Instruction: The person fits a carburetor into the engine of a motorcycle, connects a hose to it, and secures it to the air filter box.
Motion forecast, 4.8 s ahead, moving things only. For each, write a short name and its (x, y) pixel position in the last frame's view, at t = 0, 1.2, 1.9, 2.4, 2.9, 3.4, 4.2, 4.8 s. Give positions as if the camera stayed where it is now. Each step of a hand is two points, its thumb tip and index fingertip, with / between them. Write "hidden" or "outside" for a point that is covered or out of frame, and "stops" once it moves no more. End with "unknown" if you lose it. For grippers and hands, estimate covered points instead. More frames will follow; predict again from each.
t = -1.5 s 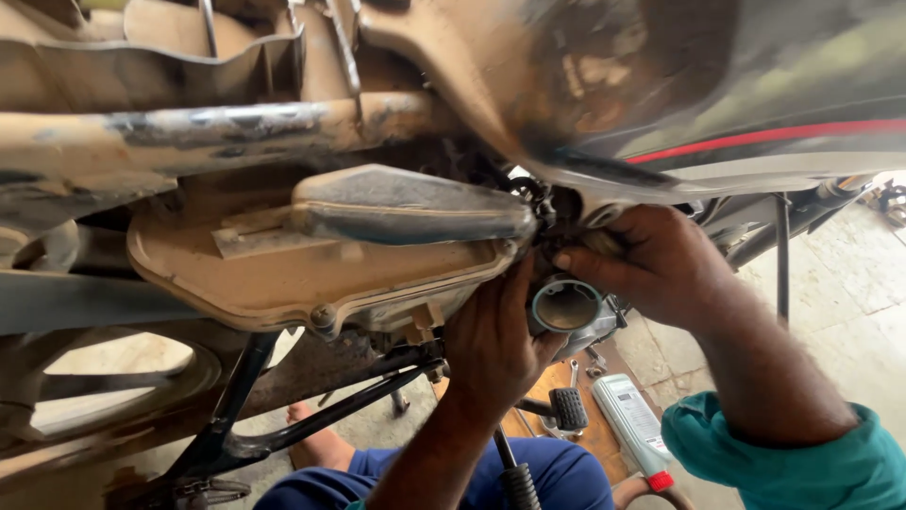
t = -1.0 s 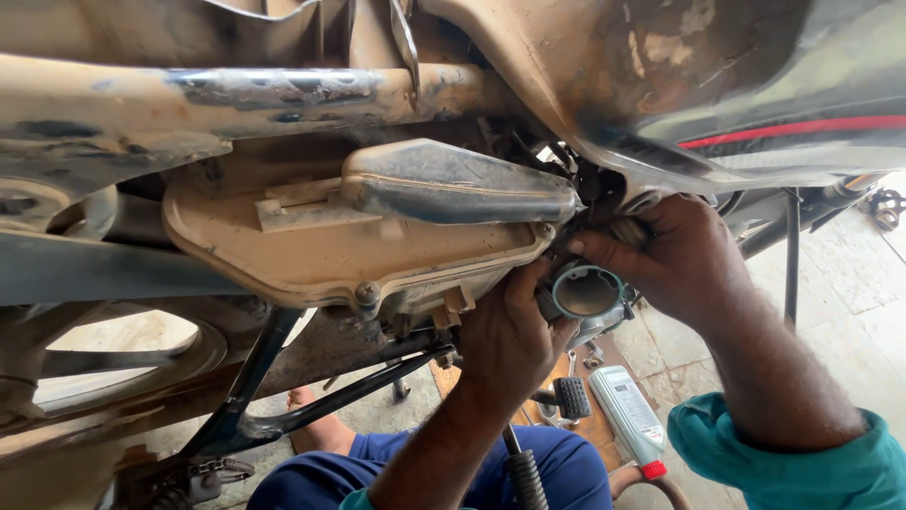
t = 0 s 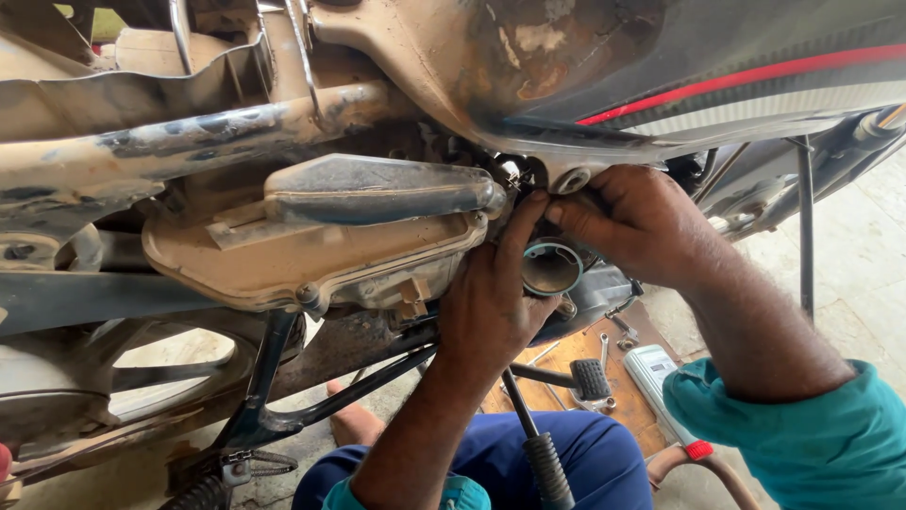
right hand: (558, 212)/(552, 199) (558, 232)/(570, 220) (556, 237)/(583, 231) (554, 237)/(578, 233) (557, 237)/(564, 223) (560, 236)/(567, 225) (555, 238)/(577, 235) (558, 242)/(577, 236)

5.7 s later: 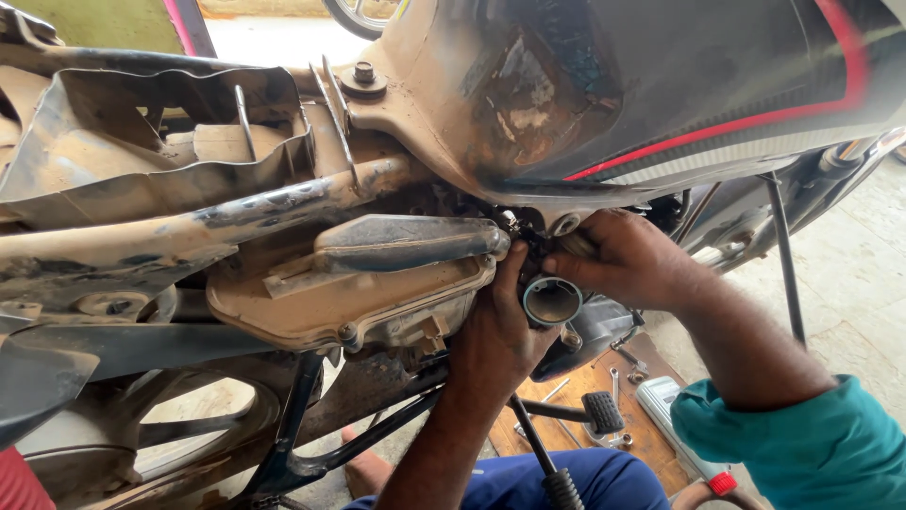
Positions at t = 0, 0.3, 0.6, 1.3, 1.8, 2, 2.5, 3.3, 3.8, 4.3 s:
right hand: (550, 268)/(568, 262) (550, 268)/(568, 268) (546, 268)/(566, 263) (544, 271)/(571, 270) (536, 270)/(566, 266) (544, 271)/(566, 263) (535, 274)/(558, 266) (533, 278)/(554, 268) (536, 276)/(560, 267) (544, 274)/(563, 266)

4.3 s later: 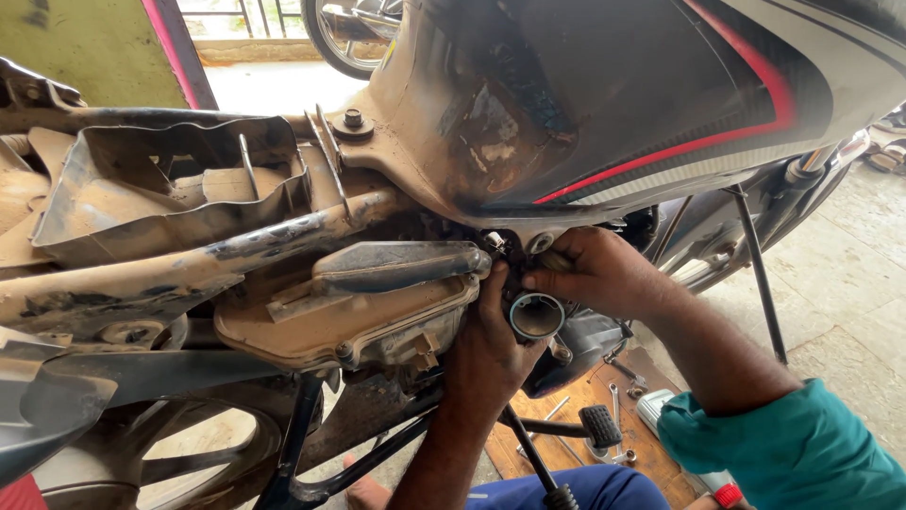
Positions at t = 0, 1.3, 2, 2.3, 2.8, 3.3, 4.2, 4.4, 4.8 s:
metal carburetor: (539, 303) (538, 303) (540, 303) (539, 304) (538, 304) (537, 305) (545, 299) (557, 291) (535, 302)
left hand: (555, 327)/(495, 266) (554, 322)/(494, 265) (553, 323)/(493, 264) (555, 322)/(495, 264) (553, 320)/(494, 265) (556, 322)/(497, 267) (575, 331)/(485, 289) (584, 329)/(496, 292) (560, 346)/(489, 299)
right hand: (526, 284)/(544, 275) (512, 284)/(538, 277) (519, 282)/(537, 272) (519, 283)/(548, 279) (520, 283)/(535, 276) (511, 283)/(532, 275) (593, 291)/(596, 248) (608, 291)/(605, 241) (595, 302)/(581, 257)

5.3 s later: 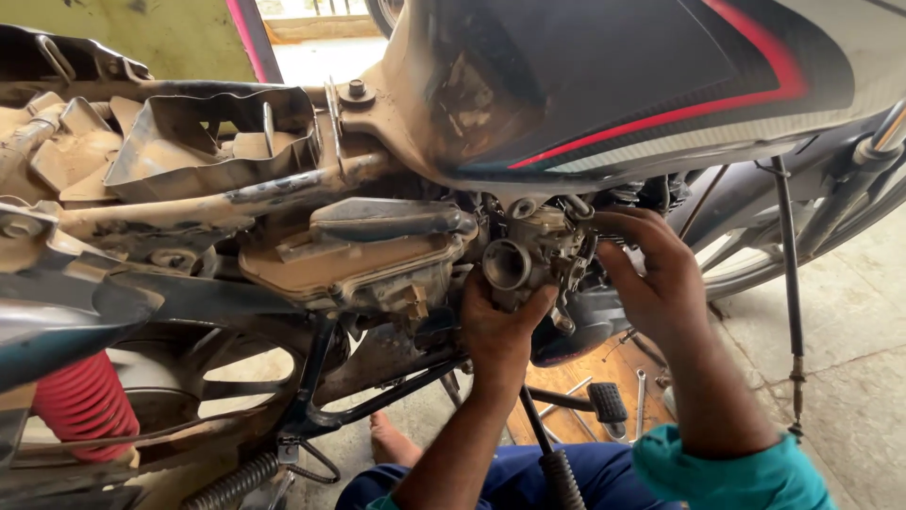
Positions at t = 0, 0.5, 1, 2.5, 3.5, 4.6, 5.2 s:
metal carburetor: (538, 256) (544, 265) (545, 265) (544, 255) (562, 267) (553, 262) (546, 258)
left hand: (553, 293)/(512, 256) (558, 304)/(513, 258) (559, 315)/(525, 266) (467, 233)/(476, 216) (461, 227)/(465, 216) (486, 230)/(509, 208) (493, 241)/(522, 229)
right hand: (612, 236)/(607, 210) (556, 287)/(578, 213) (573, 285)/(593, 234) (574, 284)/(613, 224) (586, 288)/(618, 233) (526, 300)/(610, 250) (515, 293)/(605, 247)

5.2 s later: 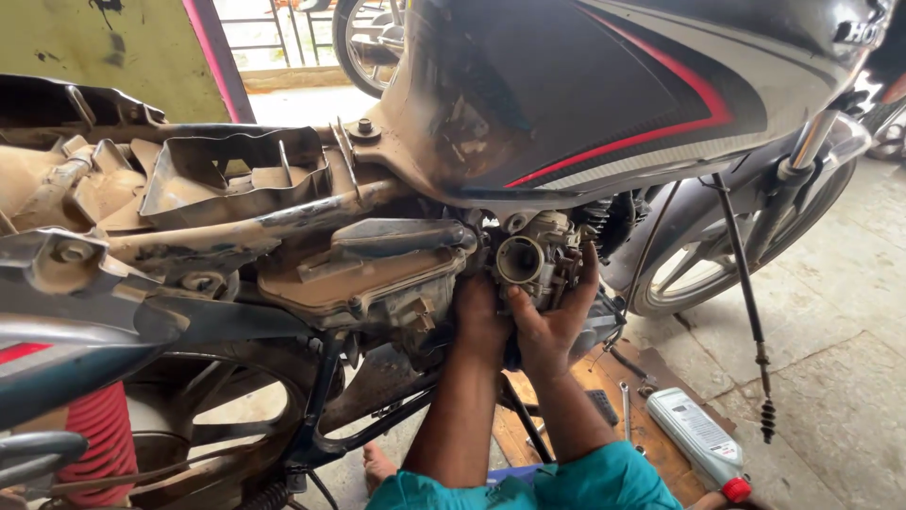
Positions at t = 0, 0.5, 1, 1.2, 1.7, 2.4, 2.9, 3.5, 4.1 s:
left hand: (483, 248)/(508, 236) (475, 241)/(505, 232) (471, 236)/(502, 229) (470, 233)/(500, 228) (468, 234)/(499, 227) (470, 234)/(499, 223) (475, 234)/(502, 227) (471, 230)/(502, 222) (476, 236)/(505, 229)
right hand: (513, 288)/(588, 242) (494, 284)/(579, 244) (490, 282)/(567, 253) (495, 277)/(568, 252) (495, 289)/(570, 256) (494, 285)/(566, 255) (493, 284)/(568, 255) (499, 283)/(570, 257) (517, 292)/(574, 258)

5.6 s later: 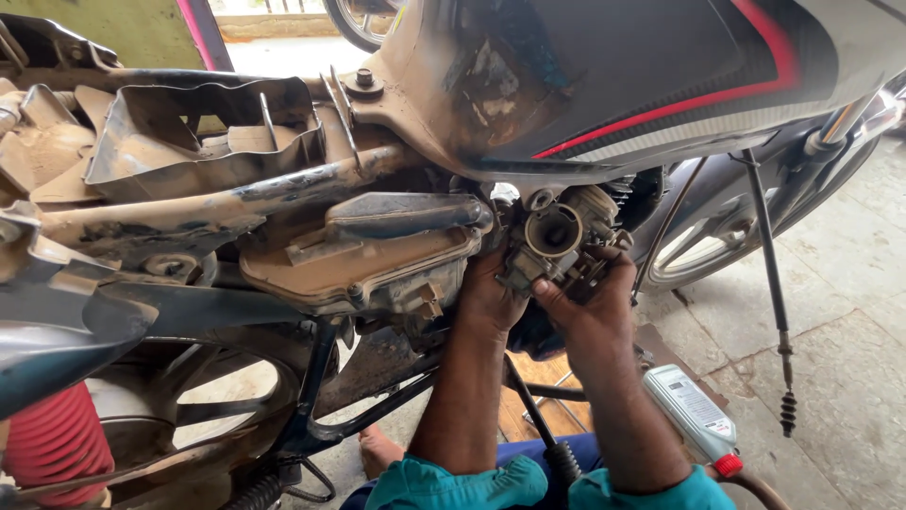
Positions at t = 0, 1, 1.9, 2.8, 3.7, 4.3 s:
metal carburetor: (563, 241) (566, 243) (566, 246) (548, 245) (545, 249) (548, 253)
left hand: (499, 224)/(528, 216) (497, 216)/(531, 209) (516, 250)/(535, 230) (549, 286)/(506, 250) (530, 268)/(509, 259) (520, 269)/(504, 258)
right hand: (538, 282)/(590, 251) (539, 283)/(595, 256) (539, 290)/(598, 264) (537, 309)/(578, 268) (616, 265)/(574, 260) (605, 265)/(606, 243)

